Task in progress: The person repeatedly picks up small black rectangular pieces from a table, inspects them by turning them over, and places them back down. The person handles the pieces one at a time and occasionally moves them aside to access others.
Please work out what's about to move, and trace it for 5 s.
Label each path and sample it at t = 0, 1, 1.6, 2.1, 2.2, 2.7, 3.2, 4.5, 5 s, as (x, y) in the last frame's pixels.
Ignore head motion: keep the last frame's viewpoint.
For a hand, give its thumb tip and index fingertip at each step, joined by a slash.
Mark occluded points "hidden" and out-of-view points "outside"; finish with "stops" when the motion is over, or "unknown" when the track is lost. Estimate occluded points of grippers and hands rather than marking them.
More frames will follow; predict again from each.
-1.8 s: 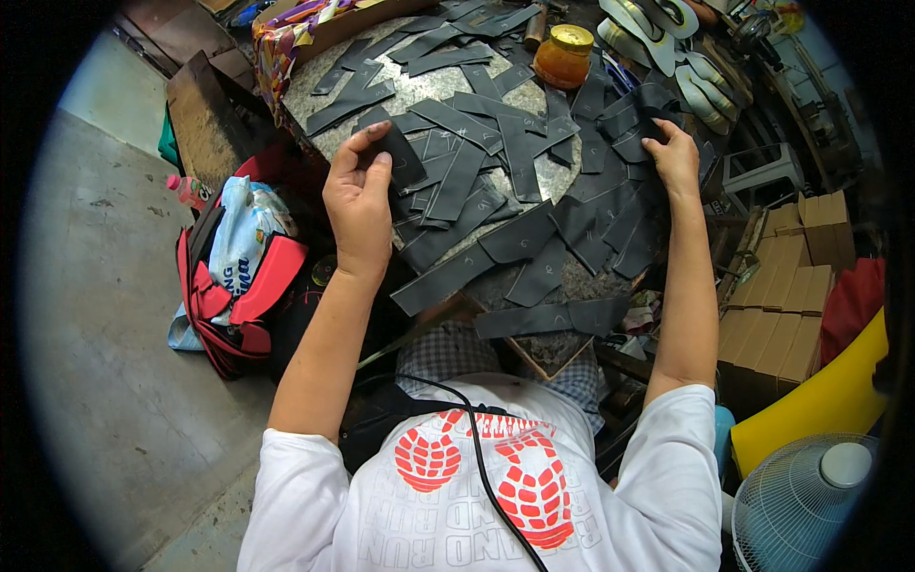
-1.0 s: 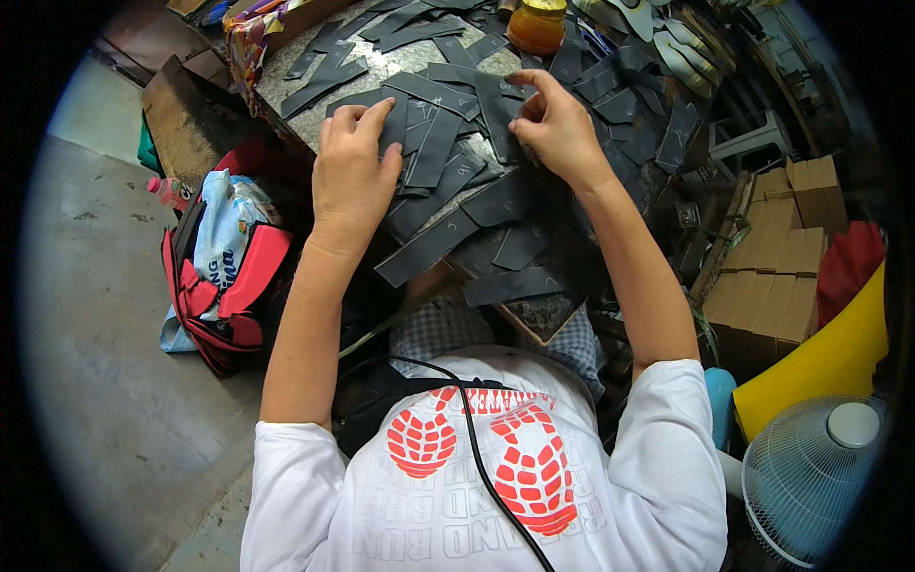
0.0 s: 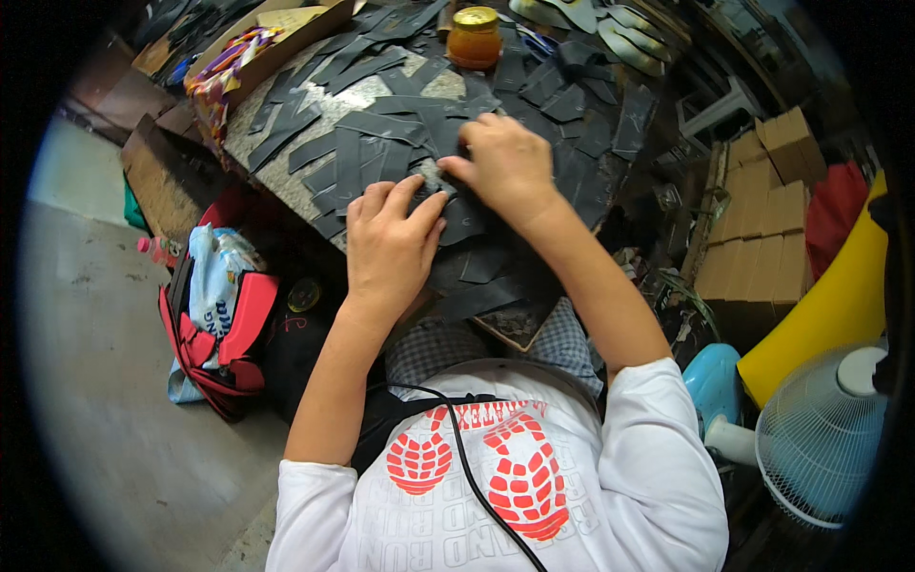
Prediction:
black angled strap piece: (460, 212) (494, 201) (524, 205) (464, 175) (448, 178) (441, 220) (423, 205) (443, 221) (448, 227)
black tapered strap piece: (595, 136) (595, 136) (595, 136) (595, 136) (595, 136) (622, 110) (570, 194) (469, 283) (471, 290)
left hand: (437, 224)/(441, 196) (436, 177)/(448, 155) (436, 181)/(453, 154) (474, 200)/(466, 202) (456, 209)/(449, 196) (425, 220)/(423, 172) (410, 206)/(416, 176) (430, 224)/(437, 190) (448, 255)/(438, 189)
right hand: (450, 158)/(471, 145) (499, 199)/(497, 196) (539, 205)/(536, 200) (563, 165)/(571, 159) (589, 135)/(607, 130) (612, 105)/(622, 99) (588, 165)/(603, 130) (479, 256)/(494, 245) (476, 256)/(484, 239)

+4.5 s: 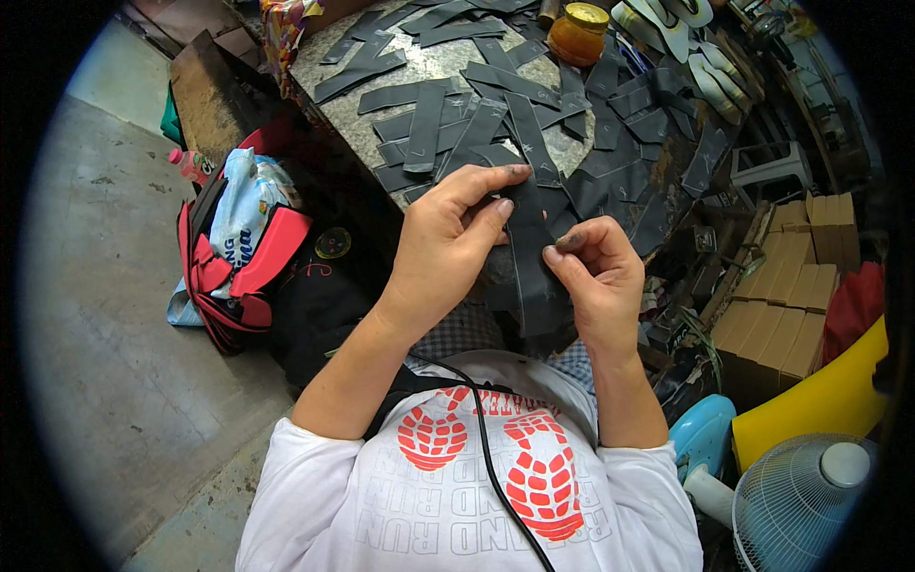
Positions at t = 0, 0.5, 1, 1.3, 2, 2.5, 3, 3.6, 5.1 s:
black angled strap piece: (520, 207) (522, 214) (551, 226) (547, 238) (616, 281) (716, 204) (673, 164) (670, 174) (729, 140)
black tapered strap piece: (538, 279) (536, 285) (553, 297) (567, 296) (631, 307) (693, 220) (665, 180) (671, 183) (723, 150)
black looped strap: (666, 89) (666, 89) (666, 89) (666, 89) (666, 89) (666, 89) (666, 89) (666, 89) (462, 121)
left hand: (507, 206)/(522, 174) (516, 242)/(525, 174) (540, 263)/(544, 182) (542, 257)/(529, 182) (591, 299)/(607, 200) (513, 221)/(533, 174) (481, 209)/(501, 178) (465, 215)/(479, 195) (543, 71)/(545, 57)
right hand: (546, 252)/(564, 245) (541, 251)/(552, 236) (550, 257)/(550, 266) (569, 257)/(558, 260) (619, 290)/(665, 232) (745, 192)/(751, 185) (663, 178)/(672, 174) (672, 134)/(675, 138) (673, 89)/(681, 103)

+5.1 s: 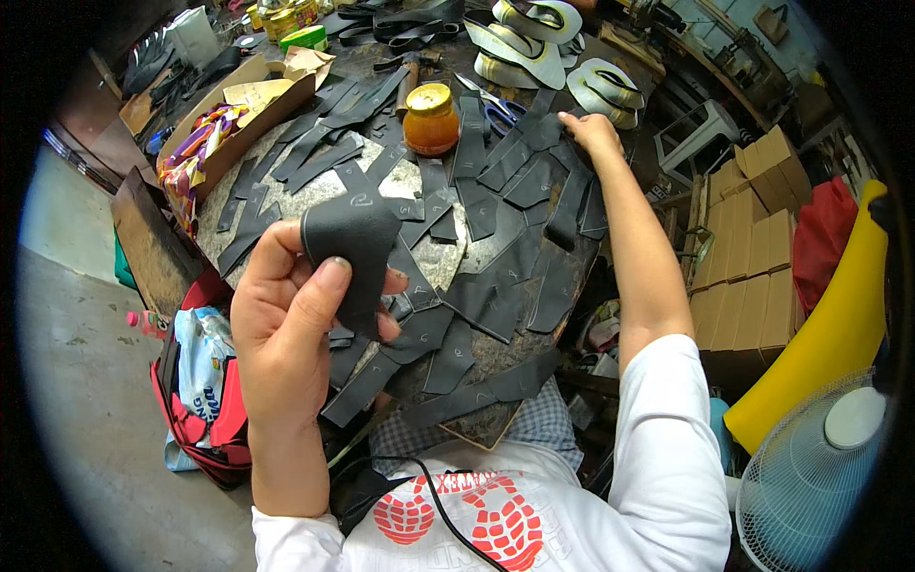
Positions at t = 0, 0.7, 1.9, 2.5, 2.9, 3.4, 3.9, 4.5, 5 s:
black angled strap piece: (568, 207) (568, 207) (547, 95) (526, 124) (466, 257) (510, 363) (536, 126) (518, 121) (518, 121)
black tapered strap piece: (563, 223) (563, 223) (529, 124) (509, 141) (461, 305) (519, 385) (525, 139) hidden hidden
black looped strap: (352, 250) (419, 97) (247, 293) (272, 274) (445, 259) (529, 360) (541, 124) hidden hidden
wide black strap: (535, 139) (489, 116) (249, 316) (282, 282) (447, 286) (497, 382) (535, 132) hidden hidden
left hand: (331, 260)/(340, 229) (441, 159)/(441, 103) (251, 380)/(237, 302) (277, 340)/(268, 263) (462, 331)/(468, 292) (490, 421)/(447, 383) (342, 387)/(330, 380) (391, 394)/(384, 383) (457, 422)/(461, 407)
right hand: (559, 120)/(573, 130) (550, 20)/(558, 27) (568, 61)/(579, 44) (528, 96)/(544, 86) (470, 247)/(459, 234) (535, 380)/(512, 339) (546, 84)/(553, 70) (558, 220)/(557, 197) (492, 300)/(496, 272)

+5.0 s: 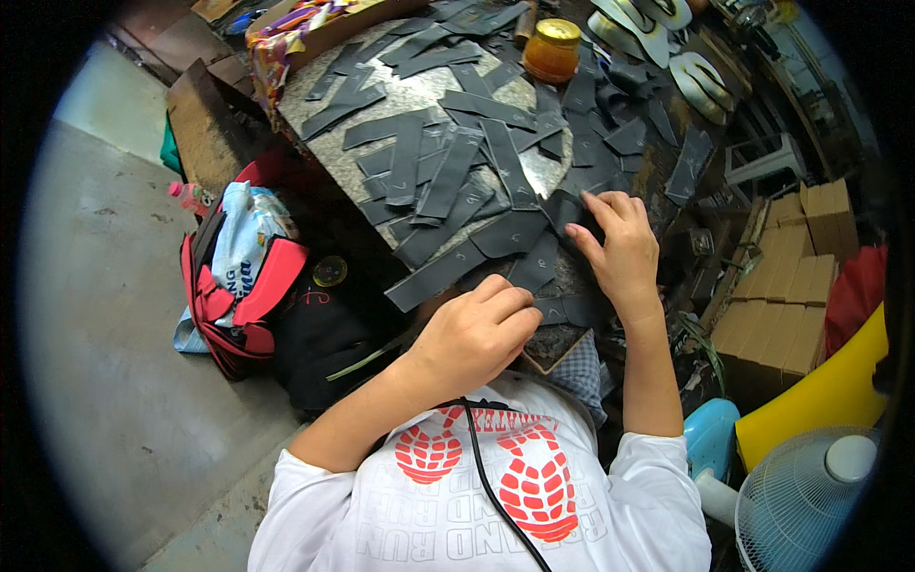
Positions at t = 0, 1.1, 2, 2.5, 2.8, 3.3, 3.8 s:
black rectangular strip: (405, 160) (405, 160) (405, 160) (404, 145) (381, 161) (336, 187) (486, 283)
black marked flat piece: (589, 186) (609, 203) (616, 184) stops
left hand: (523, 334)/(535, 317) (375, 213)/(377, 199) (378, 221)/(378, 207) (385, 191)/(414, 175) (371, 165)/(377, 151) (315, 158)/(312, 138) (470, 284)/(479, 265)
right hand: (577, 227)/(588, 201) (638, 199)/(633, 184) (634, 185)/(646, 158) (634, 228)/(641, 208) (636, 233)/(643, 215) (628, 230)/(631, 216) (656, 266)/(658, 259)

